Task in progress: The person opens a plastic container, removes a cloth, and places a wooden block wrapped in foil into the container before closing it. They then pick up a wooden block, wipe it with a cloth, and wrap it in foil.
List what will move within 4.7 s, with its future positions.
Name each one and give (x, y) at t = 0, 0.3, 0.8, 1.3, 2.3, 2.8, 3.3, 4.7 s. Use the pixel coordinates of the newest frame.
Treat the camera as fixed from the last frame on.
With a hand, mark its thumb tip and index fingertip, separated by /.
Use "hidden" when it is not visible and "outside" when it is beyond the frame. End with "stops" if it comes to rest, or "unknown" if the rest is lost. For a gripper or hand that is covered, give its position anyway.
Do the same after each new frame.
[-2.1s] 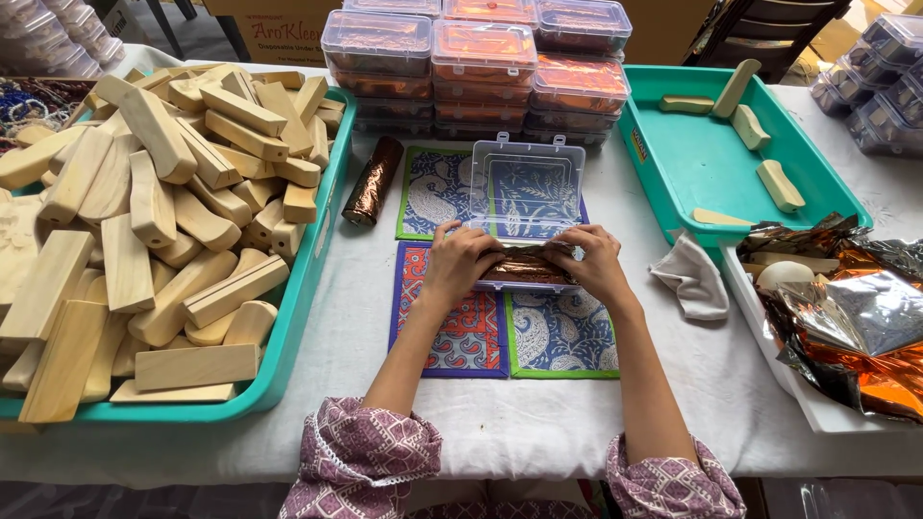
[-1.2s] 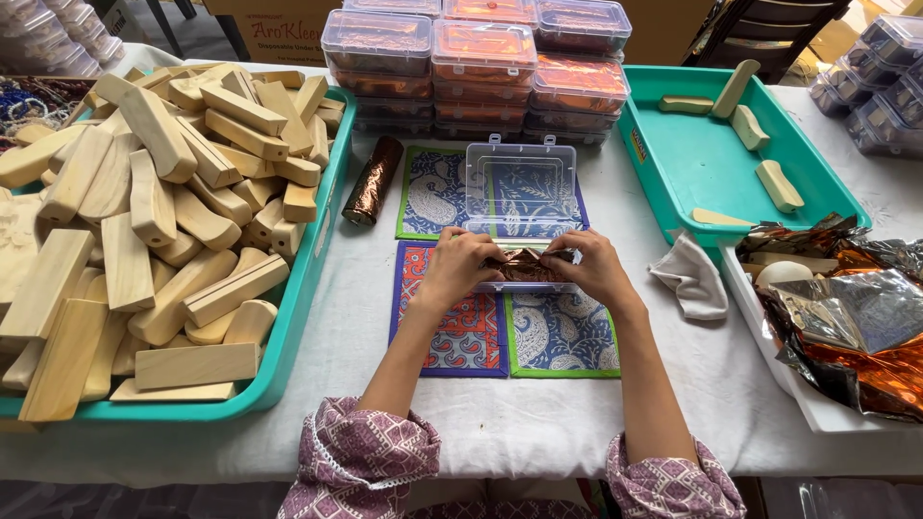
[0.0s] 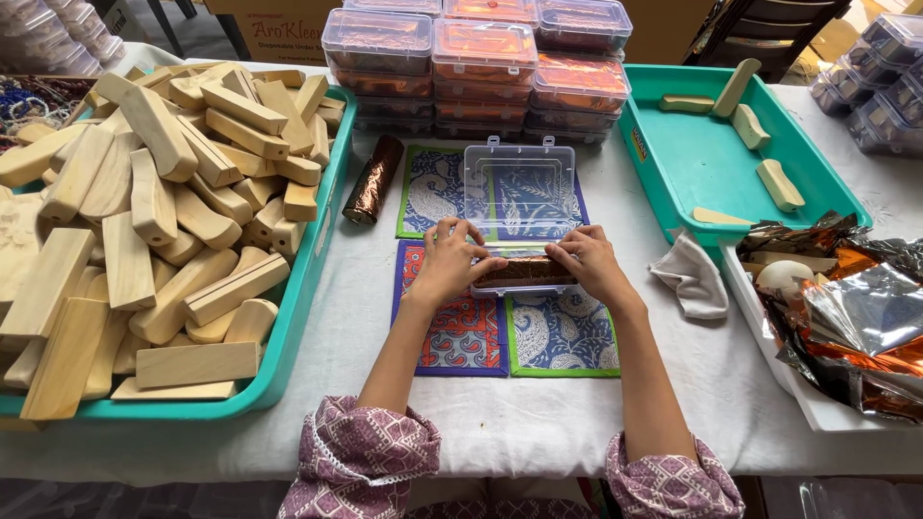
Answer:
copper foil-wrapped block: (374, 180) (374, 180) (374, 180) (381, 164) (493, 160) (541, 188) (530, 217) (522, 241)
left hand: (505, 271)/(488, 261) (502, 268)/(494, 254) (472, 228)/(463, 229) (385, 191)/(359, 153) (492, 196)/(453, 183) (539, 236)/(499, 212) (479, 211)/(449, 188) (487, 241)/(478, 238)
right hand: (548, 252)/(549, 252) (542, 256)/(550, 255) (550, 228)/(557, 228) (561, 213)/(562, 215) (545, 218)/(545, 202) (545, 226)/(541, 209) (542, 241)/(547, 210) (563, 237)/(556, 220)

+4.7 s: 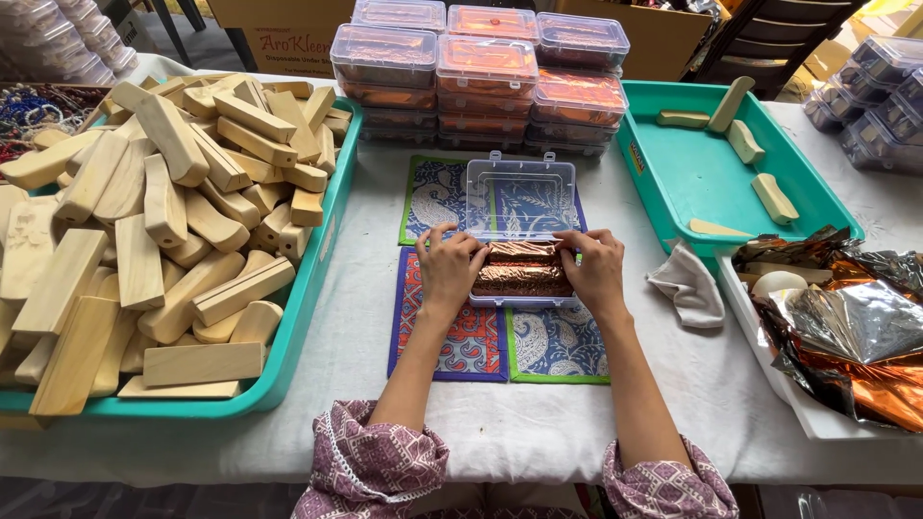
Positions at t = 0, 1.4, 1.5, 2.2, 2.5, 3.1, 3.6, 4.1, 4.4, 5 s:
left hand: (488, 251)/(479, 248) (459, 217)/(465, 213) (469, 223)/(467, 217) (485, 250)/(485, 225) (483, 247)/(492, 232) (513, 321)/(503, 234) (511, 317)/(503, 234) (509, 311)/(503, 235) (508, 309)/(505, 233) (452, 214)/(441, 201)
right hand: (563, 248)/(557, 231) (611, 220)/(573, 218) (599, 221)/(567, 220) (564, 247)/(559, 225) (563, 242)/(552, 227) (546, 309)/(552, 226) (549, 323)/(544, 235) (545, 316)/(535, 249) (549, 306)/(546, 235) (689, 267)/(708, 247)

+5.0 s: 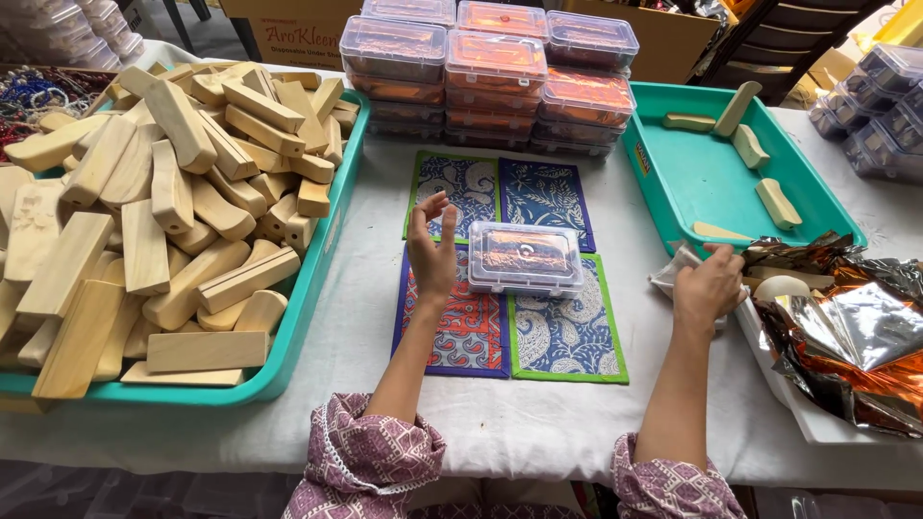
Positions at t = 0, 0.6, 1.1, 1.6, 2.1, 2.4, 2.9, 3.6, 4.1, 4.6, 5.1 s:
clear plastic container with hinged lid: (525, 259) (514, 258) (512, 256) (515, 254) (525, 257) (517, 257) (525, 258) (527, 258) (517, 258) (520, 258) (533, 239)
copper foil-wrapped block: (525, 242) hidden hidden hidden hidden hidden hidden hidden (515, 242) (521, 241) (535, 225)
white cloth: (682, 275) (541, 239) (518, 243) (546, 246) (482, 234) (538, 242) (486, 243) (490, 227) (561, 237) (659, 293) (659, 293)
left hand: (458, 209)/(447, 197) (451, 218)/(445, 205) (466, 232)/(464, 216) (465, 232)/(463, 215) (464, 235)/(463, 216) (465, 234)/(459, 214) (465, 234)/(454, 216) (465, 235)/(453, 216) (465, 234)/(454, 216) (469, 234)/(459, 214) (486, 228)/(461, 197)
right hand: (691, 268)/(710, 249) (553, 237)/(563, 209) (522, 252)/(524, 221) (535, 273)/(523, 244) (476, 262)/(471, 229) (532, 265)/(528, 233) (482, 273)/(480, 238) (480, 250)/(486, 219) (562, 252)/(561, 237) (595, 249)/(602, 258) (581, 246)/(581, 235)

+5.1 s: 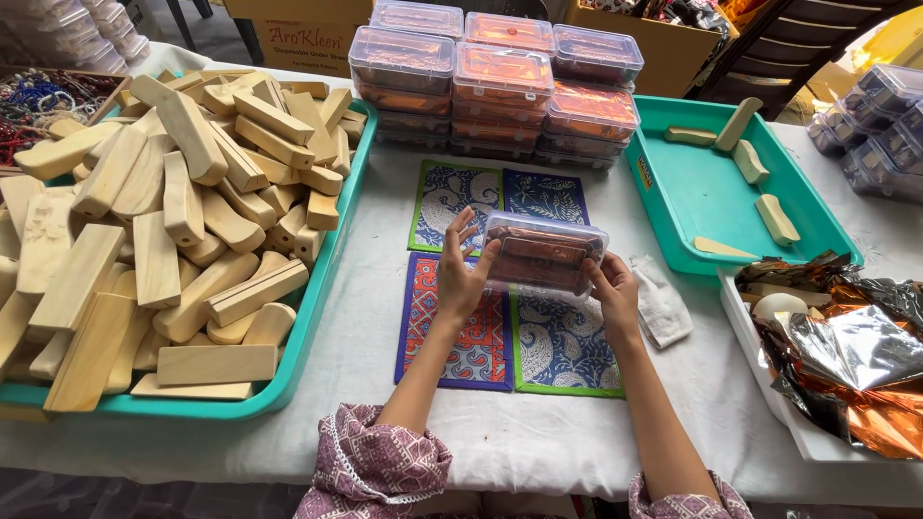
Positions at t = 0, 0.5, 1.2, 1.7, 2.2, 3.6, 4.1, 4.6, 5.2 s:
clear plastic container with hinged lid: (541, 255) (536, 225) (643, 63) (599, 83) stops
copper foil-wrapped block: (538, 267) (535, 239) hidden hidden hidden hidden hidden hidden hidden
copper foil-wrapped block: (542, 241) (533, 212) hidden hidden hidden hidden hidden hidden hidden
white cloth: (660, 301) (660, 301) (660, 301) (660, 301) (660, 301) (633, 241) (512, 234) (500, 240) (530, 243)
left hand: (495, 244)/(471, 212) (487, 232)/(481, 236) (504, 242)/(502, 227) (503, 241)/(502, 226) (505, 242)/(504, 226) (509, 252)/(508, 235) (499, 237)/(491, 219) (322, 99)/(293, 78) (524, 264)/(536, 231)
right hand: (587, 263)/(587, 250) (581, 260)/(572, 252) (674, 75)/(690, 88) (628, 85)/(637, 94) (618, 84)/(657, 76) (633, 241)/(633, 216) (499, 279)/(500, 250) (498, 277)/(498, 251) (534, 256)/(535, 242)

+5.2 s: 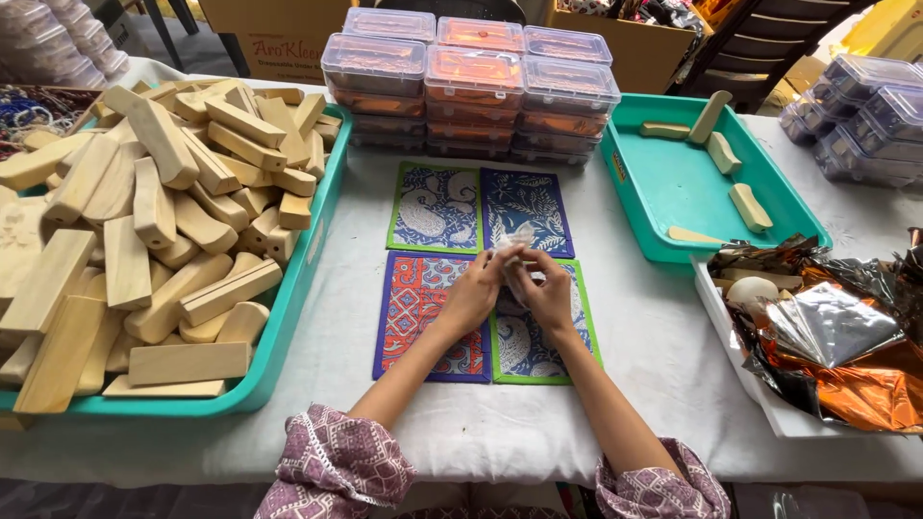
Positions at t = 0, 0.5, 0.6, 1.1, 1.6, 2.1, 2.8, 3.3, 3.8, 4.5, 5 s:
white cloth: (515, 252) (509, 274) (511, 276) (509, 277) (510, 278) (509, 276) (508, 277) (509, 279) (489, 267) (504, 239) (499, 281)
shallow teal plastic tray: (708, 179) (707, 180) (710, 184) (711, 134) (725, 119) (699, 175) stops
pale wooden block: (665, 130) (665, 130) (665, 130) (695, 48) (696, 195) (687, 232) (678, 228) (679, 231) (607, 175) hidden hidden
pale wooden block: (708, 117) (708, 117) (708, 117) (756, 39) (764, 148) (745, 195) stops
pale wooden block: (723, 153) (723, 153) (723, 153) (748, 91) (750, 210) (756, 231) stops
pale wooden block: (750, 206) (750, 206) (750, 206) (753, 171) (727, 211) (734, 228) stops
pale wooden block: (695, 235) (695, 235) (695, 235) (695, 229) (682, 230) (685, 242) (669, 232) (670, 236) (590, 188) (468, 274) (468, 274)
left hand: (502, 276)/(512, 244) (490, 279)/(496, 255) (491, 281)/(498, 257) (489, 285)/(496, 260) (490, 286)/(497, 260) (489, 285)/(496, 259) (487, 286)/(494, 260) (489, 287)/(495, 263) (474, 267)/(468, 250) (485, 263)/(460, 235) (489, 296)/(465, 264)
right hand: (512, 267)/(512, 254) (624, 212)/(652, 194) (632, 216)/(645, 212) (633, 192)/(644, 195) (631, 182)/(644, 181) (622, 200)/(631, 193) (694, 242)/(663, 220) (682, 241)/(674, 219) (593, 221)/(602, 171) (518, 248)/(509, 225) (509, 264)/(498, 251)

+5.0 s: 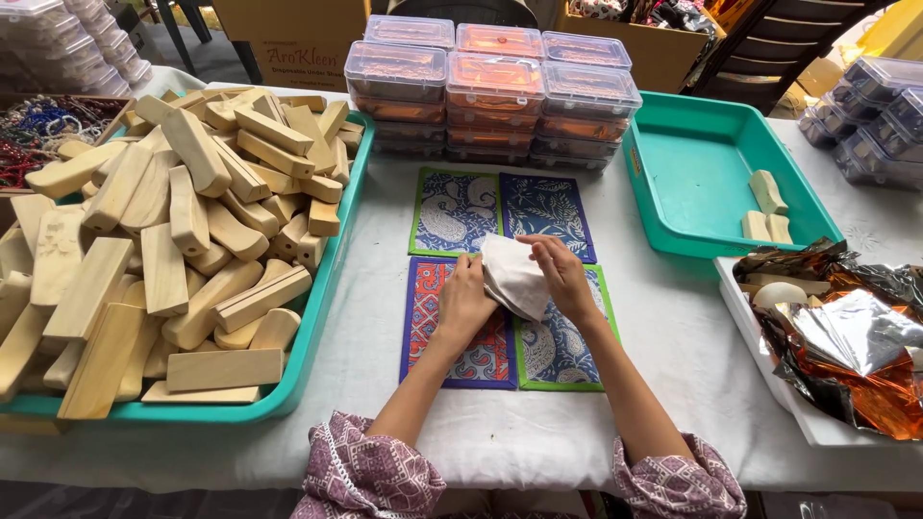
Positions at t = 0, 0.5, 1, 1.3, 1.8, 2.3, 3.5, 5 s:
white cloth: (515, 275) (535, 221) (549, 231) (514, 246) (548, 253) (559, 243) (566, 245) (550, 233)
pale wooden block: hidden (510, 246) (540, 263) (535, 234) (525, 248) (560, 293) (551, 277) (549, 280)
left hand: (504, 291)/(480, 258) (497, 255)/(484, 246) (529, 279)/(531, 268) (531, 288)/(492, 239) (517, 270)/(500, 224) (546, 322)/(545, 301) (529, 286)/(525, 259) (552, 322)/(550, 291)
right hand: (526, 258)/(514, 245) (565, 233)/(544, 241) (569, 227)/(555, 223) (542, 239)/(537, 229) (556, 239)/(547, 240) (584, 231)/(565, 235) (580, 231)/(569, 239) (582, 233)/(557, 235)

